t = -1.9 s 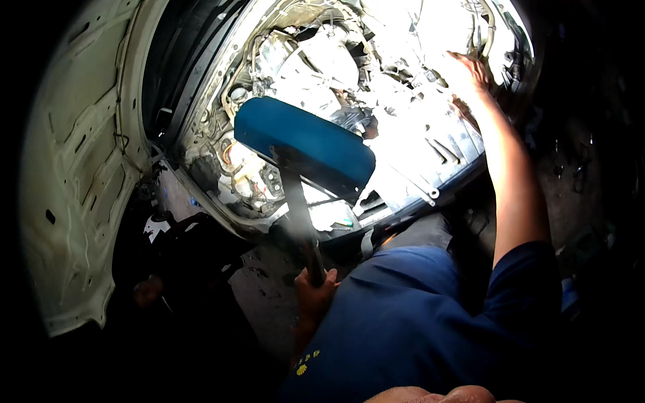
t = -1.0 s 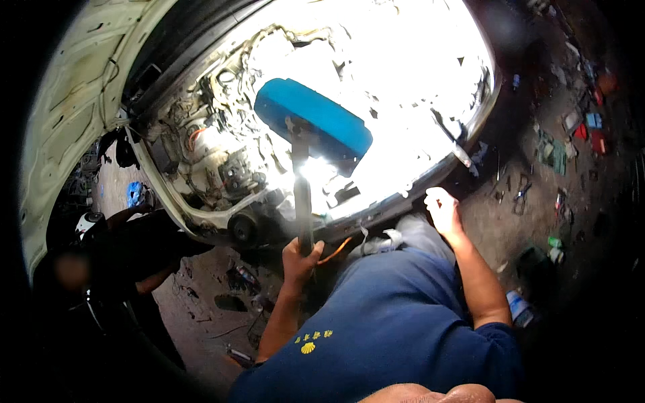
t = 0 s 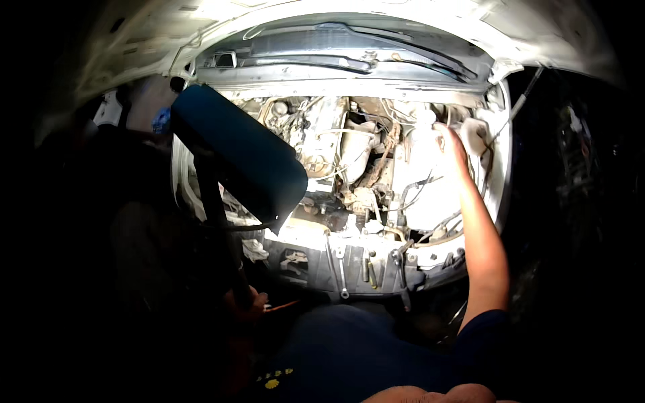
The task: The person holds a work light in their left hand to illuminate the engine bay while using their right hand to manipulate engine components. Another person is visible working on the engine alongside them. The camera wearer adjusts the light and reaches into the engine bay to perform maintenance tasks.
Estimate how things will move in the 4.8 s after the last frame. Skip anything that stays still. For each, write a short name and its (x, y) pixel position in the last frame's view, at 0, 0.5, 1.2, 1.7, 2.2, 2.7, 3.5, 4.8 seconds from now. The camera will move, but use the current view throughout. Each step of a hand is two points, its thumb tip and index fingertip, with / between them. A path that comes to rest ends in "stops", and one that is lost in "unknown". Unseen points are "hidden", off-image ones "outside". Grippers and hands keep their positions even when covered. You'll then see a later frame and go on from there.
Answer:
blue work light with handle: (232, 163) (230, 179) (231, 149) (218, 149) (207, 156) (189, 177) (190, 176) (198, 192)
left hand: (263, 293)/(256, 296) (258, 300)/(251, 303) (256, 270)/(248, 276) (249, 263)/(242, 269) (244, 269)/(238, 276) (239, 285)/(234, 292) (238, 294)/(234, 300) (208, 264)/(202, 269)
right hand: (436, 140)/(439, 126) (388, 71)/(399, 58) (330, 79)/(346, 70) (323, 77)/(338, 69) (323, 75)/(341, 73) (329, 83)/(343, 68) (338, 111)/(352, 73) (256, 66)/(264, 58)

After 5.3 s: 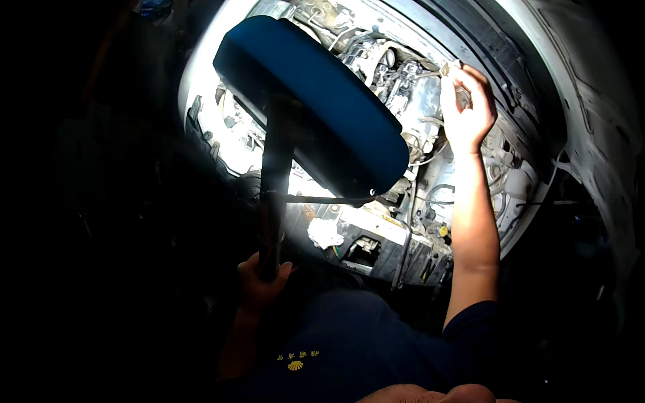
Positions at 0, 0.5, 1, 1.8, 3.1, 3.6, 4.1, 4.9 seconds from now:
blue work light with handle: (302, 116) (358, 139) (357, 149) (257, 128) (264, 124) (280, 121) (278, 115) (302, 126)
small metal bolt: (445, 70) (496, 172) (475, 170) (413, 185) (329, 163) (369, 185) (402, 205) hidden
left hand: (288, 264)/(277, 268) (320, 287)/(307, 293) (323, 294)/(310, 298) (274, 265)/(266, 270) (274, 250)/(266, 253) (280, 249)/(273, 252) (286, 255)/(277, 259) (296, 251)/(288, 255)
right hand: (447, 76)/(454, 68) (489, 172)/(509, 174) (492, 179)/(476, 173) (426, 187)/(417, 186) (329, 164)/(324, 170) (371, 195)/(368, 197) (407, 200)/(403, 200) (421, 152)/(421, 146)

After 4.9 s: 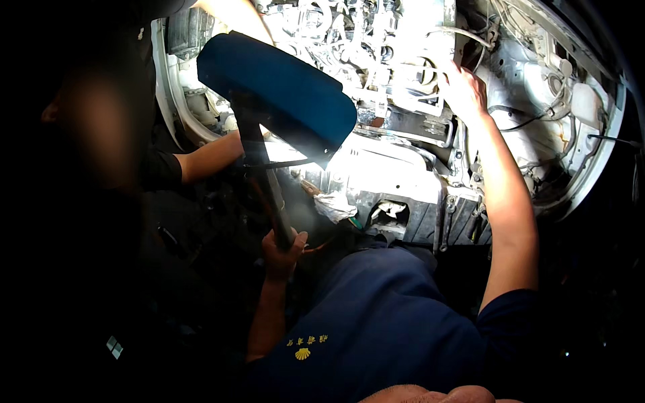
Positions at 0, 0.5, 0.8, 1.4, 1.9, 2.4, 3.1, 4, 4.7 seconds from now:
blue work light with handle: (270, 103) (324, 99) (345, 105) (340, 127) (354, 146) (369, 139) (346, 134) (368, 154) (365, 146)
left hand: (304, 234)/(295, 240) (323, 236)/(313, 241) (333, 238)/(322, 242) (341, 260)/(332, 264) (359, 273)/(352, 278) (364, 266)/(358, 271) (354, 261)/(344, 264) (362, 261)/(351, 266) (361, 255)/(349, 259)
right hand: (438, 74)/(439, 66) (476, 80)/(468, 79) (450, 99)/(445, 91) (436, 76)/(434, 69) (437, 71)/(432, 67) (449, 79)/(440, 79) (441, 84)/(431, 94) (435, 98)/(425, 84) (446, 103)/(434, 97)

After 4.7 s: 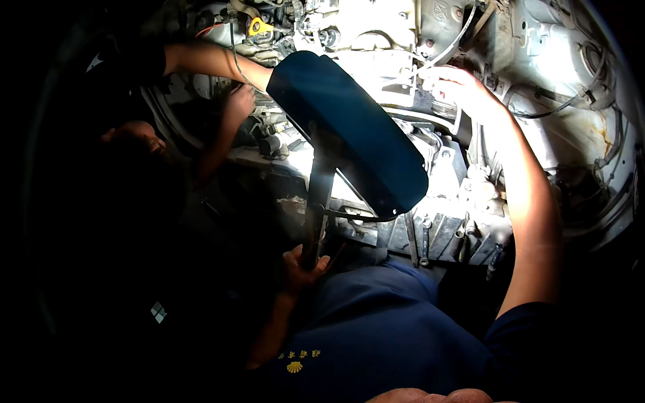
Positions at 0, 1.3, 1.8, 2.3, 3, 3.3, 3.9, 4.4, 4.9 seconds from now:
blue work light with handle: (343, 141) (359, 141) (363, 138) (366, 143) (364, 146) (364, 146) (364, 156) stops
right hand: (435, 85)/(422, 78) (432, 77)/(430, 73) (422, 64)/(420, 60) (425, 59)/(431, 58) (422, 63)/(423, 64) (421, 64)/(420, 63) (416, 62)/(416, 56) (422, 77)/(419, 62) (412, 88)/(413, 67)

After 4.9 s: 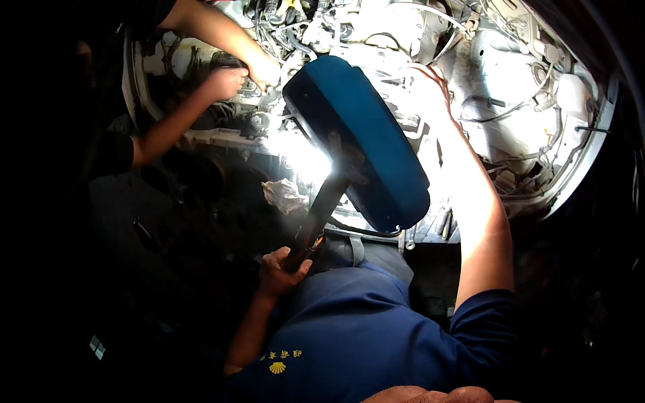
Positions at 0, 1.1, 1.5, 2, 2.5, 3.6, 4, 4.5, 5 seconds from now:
blue work light with handle: (353, 147) (348, 147) (321, 139) (332, 141) (331, 140) (328, 138) (337, 141) (301, 138) (304, 104)
left hand: (310, 261)/(295, 261) (307, 257)/(291, 259) (300, 255)/(285, 259) (302, 255)/(289, 257) (302, 255)/(287, 257) (300, 253)/(287, 257) (302, 254)/(291, 256) (294, 252)/(282, 255) (297, 226)/(284, 230)
right hand: (406, 89)/(410, 72) (414, 87)/(412, 70) (422, 72)/(427, 64) (409, 66)/(409, 62) (399, 73)/(398, 66) (406, 55)/(407, 52) (394, 74)/(392, 67) (416, 63)/(412, 59) (460, 89)/(454, 94)

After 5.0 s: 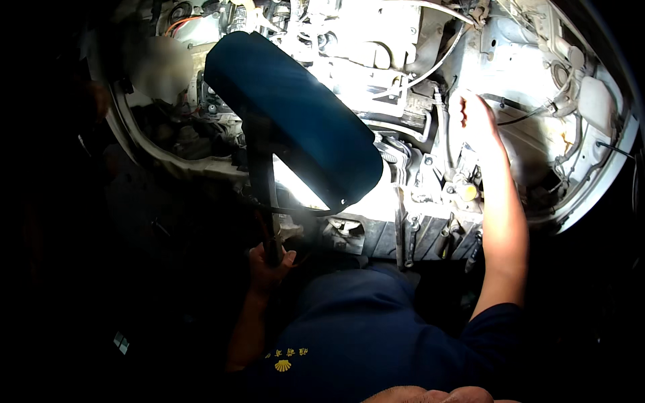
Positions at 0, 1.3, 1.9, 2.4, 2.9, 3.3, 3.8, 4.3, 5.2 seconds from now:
blue work light with handle: (287, 127) (249, 128) (259, 124) (289, 158) (302, 184) (295, 176) (300, 147) (299, 131) (320, 138)
left hand: (293, 253)/(282, 257) (283, 243)/(273, 246) (285, 250)/(277, 250) (302, 280)/(293, 281) (319, 296)/(310, 299) (307, 287)/(300, 291) (319, 267)/(311, 272) (320, 253)/(313, 261) (330, 260)/(321, 266)
right hand: (459, 93)/(453, 98) (412, 103)/(411, 102) (439, 121)/(433, 115) (469, 190)/(457, 170) (487, 213)/(498, 201) (493, 211)/(486, 191) (447, 136)/(439, 130) (407, 99)/(403, 94) (391, 95)/(393, 94)

